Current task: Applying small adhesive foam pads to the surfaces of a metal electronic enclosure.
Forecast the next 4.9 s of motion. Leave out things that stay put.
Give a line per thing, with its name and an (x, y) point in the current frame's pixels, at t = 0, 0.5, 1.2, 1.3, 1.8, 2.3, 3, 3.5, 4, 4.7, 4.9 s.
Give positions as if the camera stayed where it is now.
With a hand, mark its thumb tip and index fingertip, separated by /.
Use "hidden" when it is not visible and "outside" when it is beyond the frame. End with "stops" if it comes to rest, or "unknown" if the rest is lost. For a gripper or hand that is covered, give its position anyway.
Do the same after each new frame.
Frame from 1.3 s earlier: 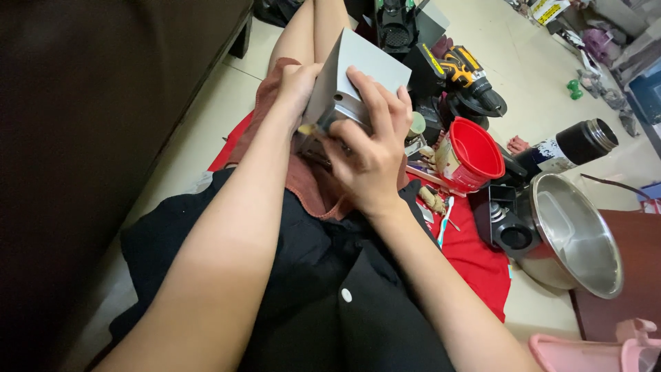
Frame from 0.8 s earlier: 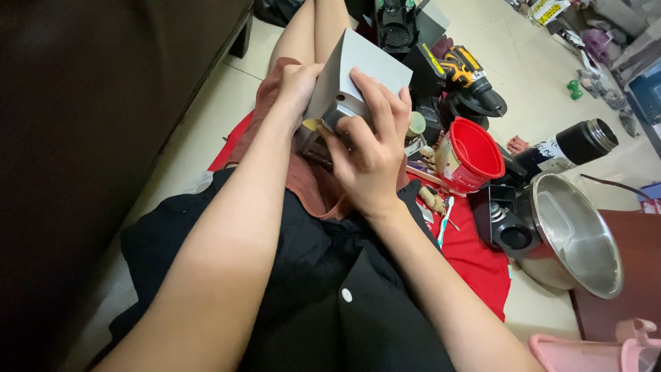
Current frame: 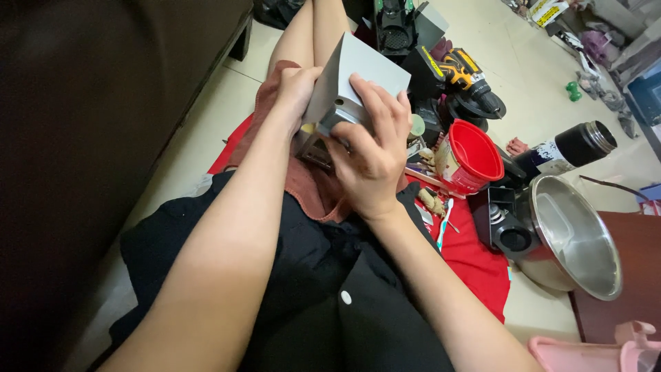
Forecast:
grey metal electronic enclosure: (353, 94) (352, 95) (356, 94) (357, 94) (375, 90) (403, 87) (412, 88) (420, 95) (418, 92) (375, 89) (369, 89)
small yellow-backed adhesive pad: (309, 128) (305, 136) (310, 128) (312, 127) (322, 124) (343, 119) (356, 114) (382, 115) (377, 115) (341, 138) (343, 117)
left hand: (319, 73)/(323, 83) (320, 72)/(323, 84) (319, 72)/(324, 84) (319, 72)/(323, 83) (322, 79)/(327, 87) (342, 102)/(356, 118) (355, 101)/(343, 114) (356, 108)/(344, 115) (357, 108)/(331, 104) (333, 62)/(350, 79) (335, 62)/(343, 86)
right hand: (323, 138)/(335, 136) (319, 144)/(328, 137) (322, 138)/(334, 136) (324, 137)/(337, 136) (337, 133)/(346, 134) (359, 127)/(366, 132) (366, 121)/(376, 126) (388, 122)/(401, 132) (384, 123)/(397, 133) (349, 143)/(357, 144) (357, 125)/(367, 126)

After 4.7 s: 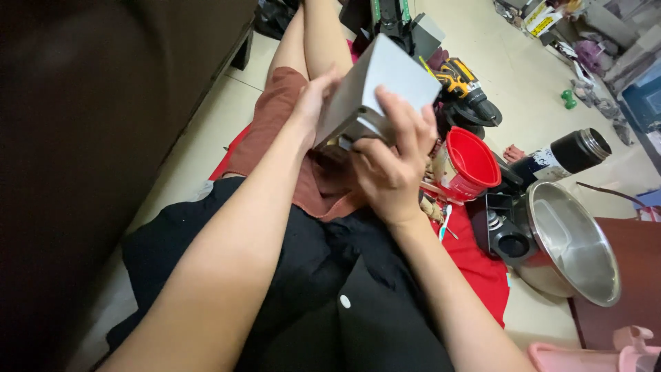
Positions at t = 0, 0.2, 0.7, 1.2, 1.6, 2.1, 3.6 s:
grey metal electronic enclosure: (375, 95) (369, 95) (351, 99) stops
small yellow-backed adhesive pad: (342, 143) (344, 122) (303, 145) (307, 143) (301, 148) (301, 147) (314, 148)
left hand: (333, 69)/(349, 85) (335, 68)/(343, 91) (328, 81)/(324, 94) (331, 88)/(327, 94) (328, 85)/(320, 93) (329, 88)/(322, 95) (334, 87)/(329, 98)
right hand: (350, 147)/(358, 148) (358, 130)/(368, 131) (309, 145)/(319, 153) (315, 139)/(328, 148) (305, 144)/(318, 152) (307, 145)/(318, 153) (321, 138)/(331, 149)

